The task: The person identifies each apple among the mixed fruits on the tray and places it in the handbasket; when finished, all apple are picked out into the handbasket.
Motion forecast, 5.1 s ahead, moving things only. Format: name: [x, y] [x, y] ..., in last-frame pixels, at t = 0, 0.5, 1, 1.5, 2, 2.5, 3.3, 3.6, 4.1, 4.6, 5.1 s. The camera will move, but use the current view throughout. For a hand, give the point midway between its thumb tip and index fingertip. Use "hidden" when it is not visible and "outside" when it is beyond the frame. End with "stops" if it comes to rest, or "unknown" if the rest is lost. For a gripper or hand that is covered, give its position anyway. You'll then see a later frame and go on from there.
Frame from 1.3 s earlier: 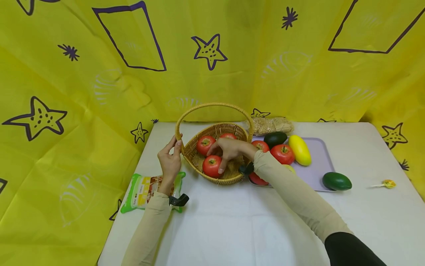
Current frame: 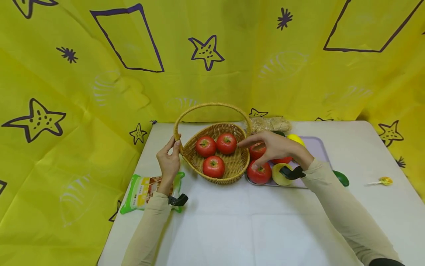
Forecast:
red apple: [282, 158] [282, 158] [282, 158] [282, 158] [281, 153] [283, 149] [280, 139] [273, 142] [256, 151] [239, 156] [235, 160]
right hand: [248, 157] [277, 148] [283, 151] [282, 152] [281, 152] [283, 147] [285, 136] [278, 140] [261, 149] [243, 154] [236, 159]

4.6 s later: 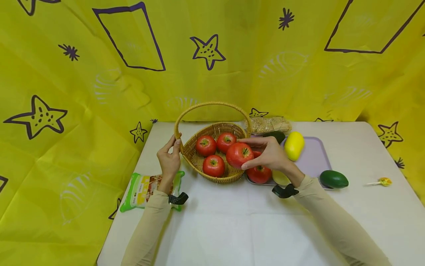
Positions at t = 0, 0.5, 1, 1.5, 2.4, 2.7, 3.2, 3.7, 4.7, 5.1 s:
red apple: [240, 155] [235, 159] [233, 159] stops
right hand: [243, 154] [236, 158] [234, 158] [234, 158] [231, 161] [231, 161] [241, 157] [264, 137] [259, 148] [260, 149]

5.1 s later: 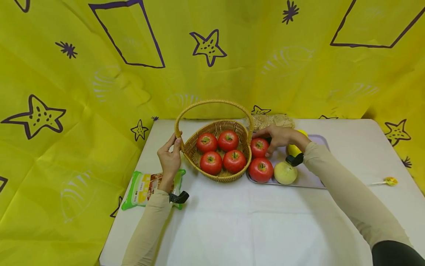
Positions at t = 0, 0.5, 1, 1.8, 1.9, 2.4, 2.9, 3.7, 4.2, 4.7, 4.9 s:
red apple: [260, 147] [260, 148] [260, 148] [262, 139] [263, 139] [266, 136] [267, 136] [257, 143] [242, 147] [219, 150] [212, 148]
right hand: [262, 147] [261, 146] [263, 147] [264, 140] [265, 138] [269, 134] [271, 132] [261, 137] [246, 143] [221, 145] [214, 144]

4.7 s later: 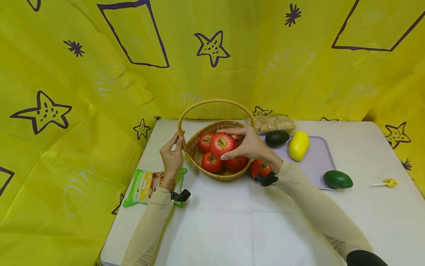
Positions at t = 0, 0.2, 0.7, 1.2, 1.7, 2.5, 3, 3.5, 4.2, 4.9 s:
red apple: [222, 146] [216, 145] [207, 143] [200, 144] [197, 146] stops
right hand: [223, 144] [216, 143] [207, 141] [201, 142] [197, 145] [197, 144] [197, 146] [200, 144] [233, 150] [268, 156]

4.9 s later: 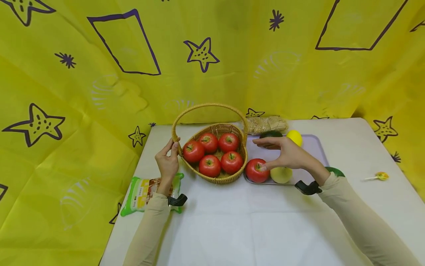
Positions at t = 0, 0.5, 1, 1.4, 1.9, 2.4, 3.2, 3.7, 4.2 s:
red apple: [257, 171] [257, 171] [257, 171] [257, 171] [258, 167] [262, 158] [260, 145] [250, 141] [233, 143]
right hand: [261, 156] [261, 166] [260, 171] [260, 172] [263, 167] [266, 158] [266, 143] [256, 140] [240, 142]

